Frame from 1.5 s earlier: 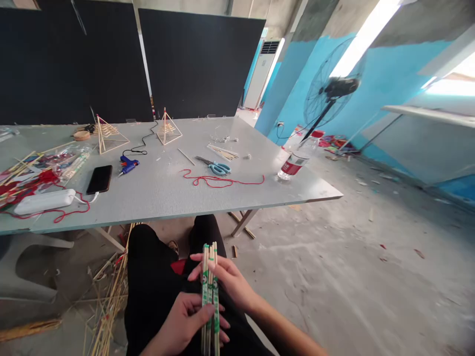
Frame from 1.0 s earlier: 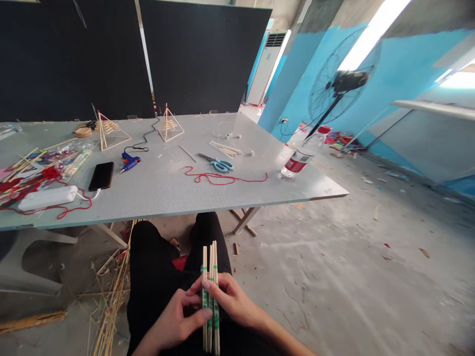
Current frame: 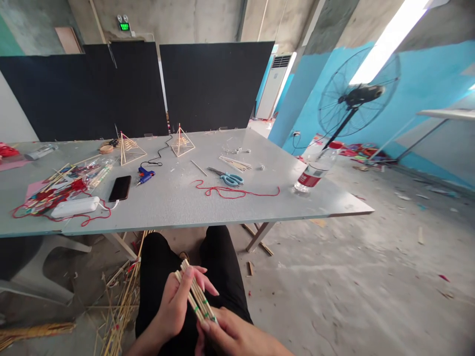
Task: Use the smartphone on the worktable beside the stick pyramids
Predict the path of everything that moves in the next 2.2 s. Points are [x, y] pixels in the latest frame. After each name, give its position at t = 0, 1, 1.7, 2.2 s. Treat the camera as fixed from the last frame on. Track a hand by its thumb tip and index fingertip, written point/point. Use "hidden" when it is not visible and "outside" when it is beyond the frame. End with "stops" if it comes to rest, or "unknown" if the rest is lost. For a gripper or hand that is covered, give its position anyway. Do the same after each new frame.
bundle of wooden chopsticks: [197, 296] hidden [143, 294] [166, 287]
green-printed plastic chopstick wrappers: [207, 316] [213, 299] hidden hidden
right hand: [203, 322]/[200, 351] [212, 307]/[216, 337] [274, 262]/[259, 255] [209, 284]/[202, 282]

